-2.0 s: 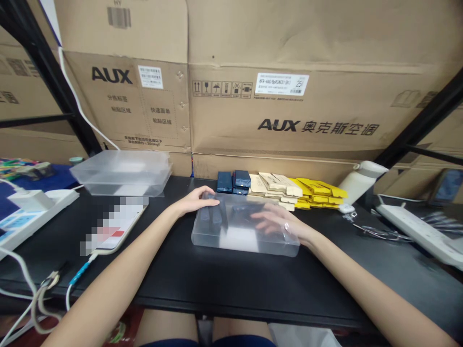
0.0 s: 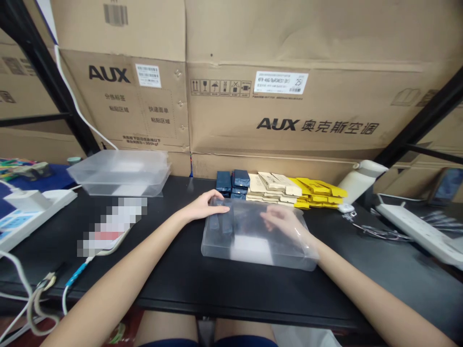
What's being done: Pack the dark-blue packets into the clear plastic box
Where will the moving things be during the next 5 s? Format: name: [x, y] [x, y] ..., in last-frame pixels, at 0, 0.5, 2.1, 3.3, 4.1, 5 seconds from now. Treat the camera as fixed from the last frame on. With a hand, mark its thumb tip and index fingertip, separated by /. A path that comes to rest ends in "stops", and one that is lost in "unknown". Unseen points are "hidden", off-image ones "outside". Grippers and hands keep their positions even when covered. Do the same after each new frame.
clear plastic box: [257, 234] [267, 250] [268, 261] [255, 249] stops
dark-blue packet: [252, 221] [242, 239] [235, 249] [227, 235] stops
left hand: [228, 210]/[222, 202] [237, 218]/[231, 209] [229, 235]/[241, 204] [229, 204]/[227, 192] [218, 181]/[222, 180] [211, 178]/[207, 173]
right hand: [258, 214]/[265, 220] [251, 231]/[244, 221] [240, 260]/[219, 215] [233, 264]/[231, 209] stops

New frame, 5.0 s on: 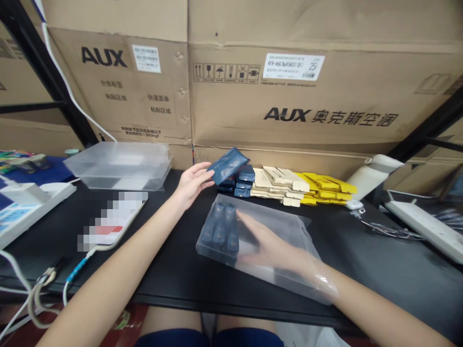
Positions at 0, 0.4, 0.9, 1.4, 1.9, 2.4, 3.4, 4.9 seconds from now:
clear plastic box: [262, 246] [261, 245] [259, 234] [259, 234] [259, 234] [256, 230] [248, 230] [226, 217]
dark-blue packet: [232, 231] [235, 235] [237, 229] [237, 229] [237, 229] [233, 223] [225, 220] [204, 210]
dark-blue packet: [228, 166] [248, 205] [243, 201] [247, 207] [255, 205] [281, 197] [279, 198] [287, 208]
left hand: [215, 173]/[210, 168] [235, 202]/[234, 196] [230, 201]/[230, 195] [232, 203]/[233, 196] [238, 198]/[232, 194] [226, 204]/[226, 193] [220, 204]/[223, 194] [203, 194]/[203, 183]
right hand: [239, 262]/[235, 209] [244, 250]/[236, 208] [291, 213]/[282, 216] [286, 199]/[281, 200] [265, 215]/[264, 192] [290, 185]/[289, 184] [289, 187]/[290, 188] [287, 194]/[282, 190]

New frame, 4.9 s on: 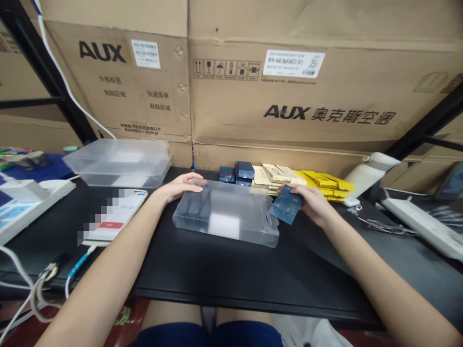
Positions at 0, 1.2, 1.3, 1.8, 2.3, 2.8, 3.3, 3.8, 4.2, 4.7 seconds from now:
clear plastic box: [226, 212] [228, 213] [228, 212] [228, 213] [230, 213] [230, 213] [231, 213] [232, 215] [234, 217] [237, 222]
dark-blue packet: [205, 205] [206, 205] [206, 205] [207, 205] [208, 205] [209, 204] [210, 205] [211, 207] [213, 208] [213, 211]
dark-blue packet: [287, 204] [276, 225] [274, 224] [273, 224] [273, 220] [273, 223] [274, 225] [274, 225] [274, 226] [269, 228]
left hand: [203, 190]/[203, 179] [203, 191]/[204, 180] [203, 191]/[203, 180] [204, 191]/[203, 180] [204, 191]/[204, 180] [205, 192]/[204, 180] [206, 192]/[205, 181] [207, 193]/[206, 181] [209, 195]/[209, 184] [210, 197]/[211, 185]
right hand: [287, 190]/[281, 187] [277, 212]/[271, 203] [275, 211]/[268, 202] [274, 215]/[267, 201] [277, 209]/[267, 197] [269, 211]/[259, 195] [270, 207]/[261, 200] [268, 204]/[259, 199] [268, 197]/[259, 203] [268, 209]/[256, 204]

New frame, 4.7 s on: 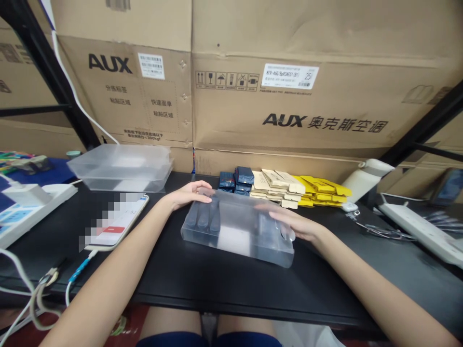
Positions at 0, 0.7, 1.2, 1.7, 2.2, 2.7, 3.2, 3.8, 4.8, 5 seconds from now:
clear plastic box: [237, 227] [243, 225] [249, 226] [256, 230] [259, 238] [259, 242] stops
dark-blue packet: [214, 215] [221, 218] [226, 219] [232, 224] [231, 229] [231, 231] stops
dark-blue packet: [269, 232] [257, 223] [255, 218] [253, 221] [248, 227] [244, 231] [241, 230] stops
left hand: [211, 201]/[211, 189] [214, 203]/[214, 191] [218, 206]/[218, 193] [226, 210]/[225, 198] [227, 212]/[227, 200] [228, 214]/[228, 201] [229, 215]/[229, 202] [229, 214]/[229, 203] [215, 189]/[213, 187] [212, 192]/[214, 187]
right hand: [267, 214]/[255, 208] [262, 215]/[255, 206] [259, 220]/[258, 210] [256, 225]/[248, 210] [251, 234]/[242, 210] [250, 228]/[238, 209] [245, 237]/[238, 213] [243, 234]/[239, 213] [244, 231]/[244, 223] [244, 231]/[244, 223]

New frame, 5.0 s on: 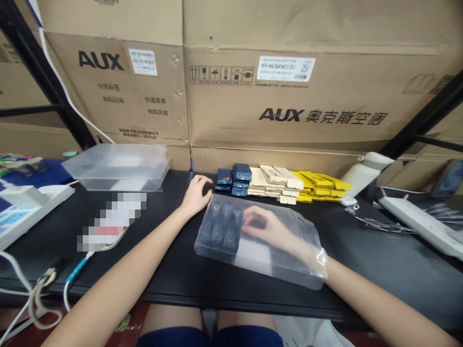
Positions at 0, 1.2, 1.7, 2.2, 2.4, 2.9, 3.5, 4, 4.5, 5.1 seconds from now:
dark-blue packet: [224, 175] [222, 174] [221, 171] [219, 174] [215, 176] [212, 179] [216, 181] stops
left hand: [210, 191]/[212, 185] [215, 196]/[219, 184] [209, 191]/[215, 182] [205, 186]/[210, 182] [204, 178]/[206, 182] [203, 183]/[199, 184] [203, 186]/[204, 182] [204, 185]/[205, 184] [206, 186]/[206, 185] [206, 189]/[207, 187]

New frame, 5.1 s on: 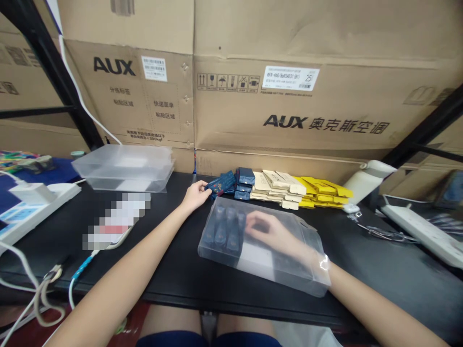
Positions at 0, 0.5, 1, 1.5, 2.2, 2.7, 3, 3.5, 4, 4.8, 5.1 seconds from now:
clear plastic box: [263, 246] [263, 246] [263, 246] [262, 246] [252, 246] [249, 239] [249, 239] [249, 239] [249, 239] [247, 236] [238, 225]
dark-blue packet: [232, 234] [232, 234] [232, 234] [234, 235] [226, 232] [225, 232] [225, 232] [225, 232] [225, 232] [223, 229] [217, 221]
dark-blue packet: [241, 231] [241, 231] [241, 231] [241, 231] [234, 233] [233, 232] [233, 232] [233, 232] [233, 232] [231, 228] [224, 220]
dark-blue packet: [221, 183] [221, 183] [221, 183] [208, 165] [258, 194] [256, 196] [258, 205] [258, 206] [259, 205] [288, 206] [291, 208]
left hand: [209, 191]/[210, 189] [210, 192]/[211, 192] [211, 193]/[211, 193] [201, 178]/[200, 184] [240, 200]/[232, 203] [238, 201]/[228, 204] [241, 205]/[229, 209] [238, 207]/[229, 210] [241, 206]/[232, 209] [232, 206]/[229, 201] [224, 200]/[219, 197]
right hand: [246, 230]/[244, 225] [246, 229]/[244, 226] [246, 230]/[244, 226] [247, 229]/[245, 222] [256, 224]/[246, 225] [296, 196]/[296, 204] [278, 198]/[277, 198] [281, 196]/[281, 211] [271, 207]/[274, 212] [294, 186]/[295, 189] [297, 188]/[303, 199]

